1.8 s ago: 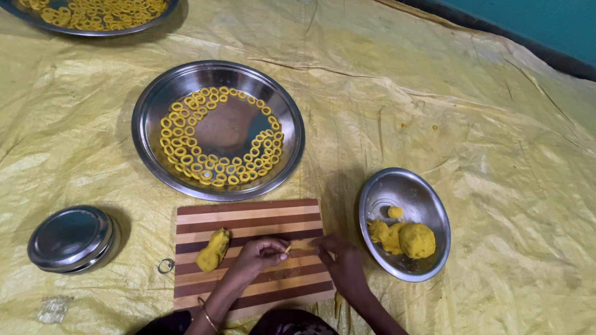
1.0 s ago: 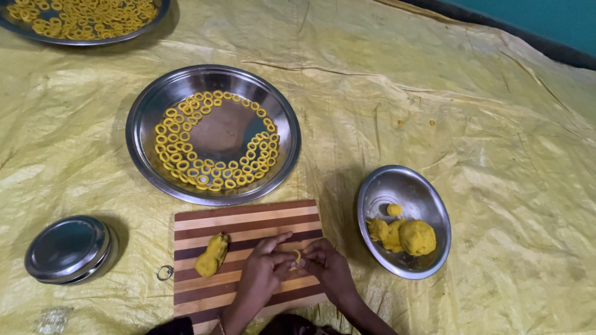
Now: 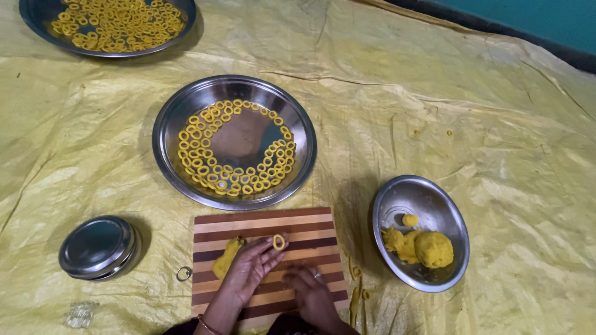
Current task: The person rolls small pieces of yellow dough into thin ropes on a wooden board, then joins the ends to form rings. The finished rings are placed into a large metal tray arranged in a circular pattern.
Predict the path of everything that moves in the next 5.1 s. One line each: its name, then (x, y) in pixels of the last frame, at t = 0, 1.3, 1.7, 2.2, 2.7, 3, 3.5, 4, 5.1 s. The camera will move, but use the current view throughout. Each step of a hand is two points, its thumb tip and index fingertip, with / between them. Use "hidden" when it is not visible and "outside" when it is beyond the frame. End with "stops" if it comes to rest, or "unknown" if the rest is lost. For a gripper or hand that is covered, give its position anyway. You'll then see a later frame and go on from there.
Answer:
yellow dough ring: (278, 242) (274, 245) (272, 242) (272, 240) (262, 241) (262, 240) (264, 232) (289, 250) (237, 167)
left hand: (267, 239)/(276, 238) (272, 243)/(278, 241) (268, 238)/(277, 239) (266, 237)/(275, 239) (257, 229)/(269, 237) (254, 229)/(268, 243) (265, 236)/(275, 237) (274, 232)/(282, 224) (181, 194)/(197, 191)
right hand: (300, 289)/(288, 278) (308, 269)/(305, 252) (307, 268)/(306, 252) (308, 269)/(306, 255) (309, 269)/(306, 252) (308, 269)/(307, 253) (309, 269)/(306, 254) (287, 254)/(290, 231) (262, 158)/(241, 145)

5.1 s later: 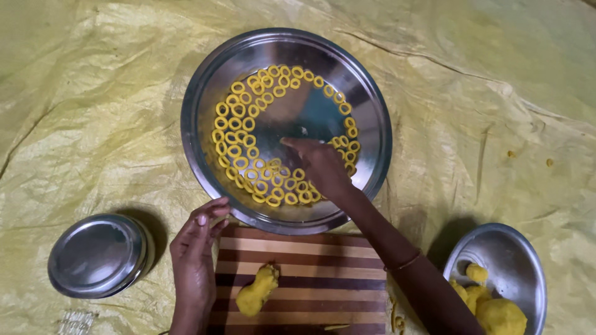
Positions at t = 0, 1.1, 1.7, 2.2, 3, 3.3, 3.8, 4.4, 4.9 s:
oblong lump of yellow dough: (257, 290) (258, 291) (258, 293) (259, 291) (266, 307) stops
small piece of yellow dough: hidden hidden hidden (286, 268) (332, 299) (348, 310) (352, 297) (359, 291) hidden
left hand: (203, 215)/(223, 210) (279, 284)/(278, 240) (271, 293)/(277, 248) (272, 292)/(277, 255) (265, 244)/(264, 230) (264, 244)/(263, 228) (264, 242)/(261, 228) (285, 261)/(284, 243) (294, 288)/(306, 239)
right hand: (308, 164)/(286, 142) (278, 283)/(270, 260) (278, 279)/(272, 269) (292, 268)/(288, 259) (347, 331)/(339, 321) (359, 318)/(353, 304) (354, 303)/(361, 297) (387, 285)/(380, 276) (286, 322)/(309, 281)

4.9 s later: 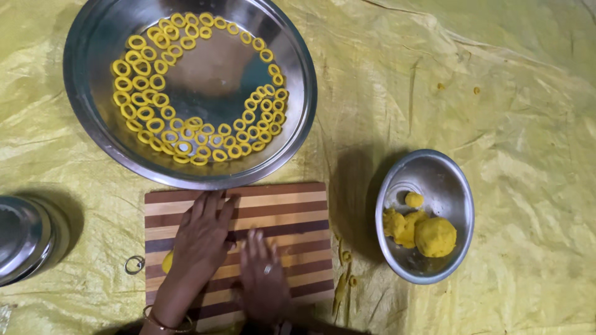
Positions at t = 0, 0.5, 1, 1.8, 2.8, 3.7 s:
right hand: (233, 276)/(252, 234) (256, 245)/(276, 208) (271, 209)/(294, 177) (265, 242)/(291, 213) (259, 273)/(283, 238) (285, 179)/(310, 152)

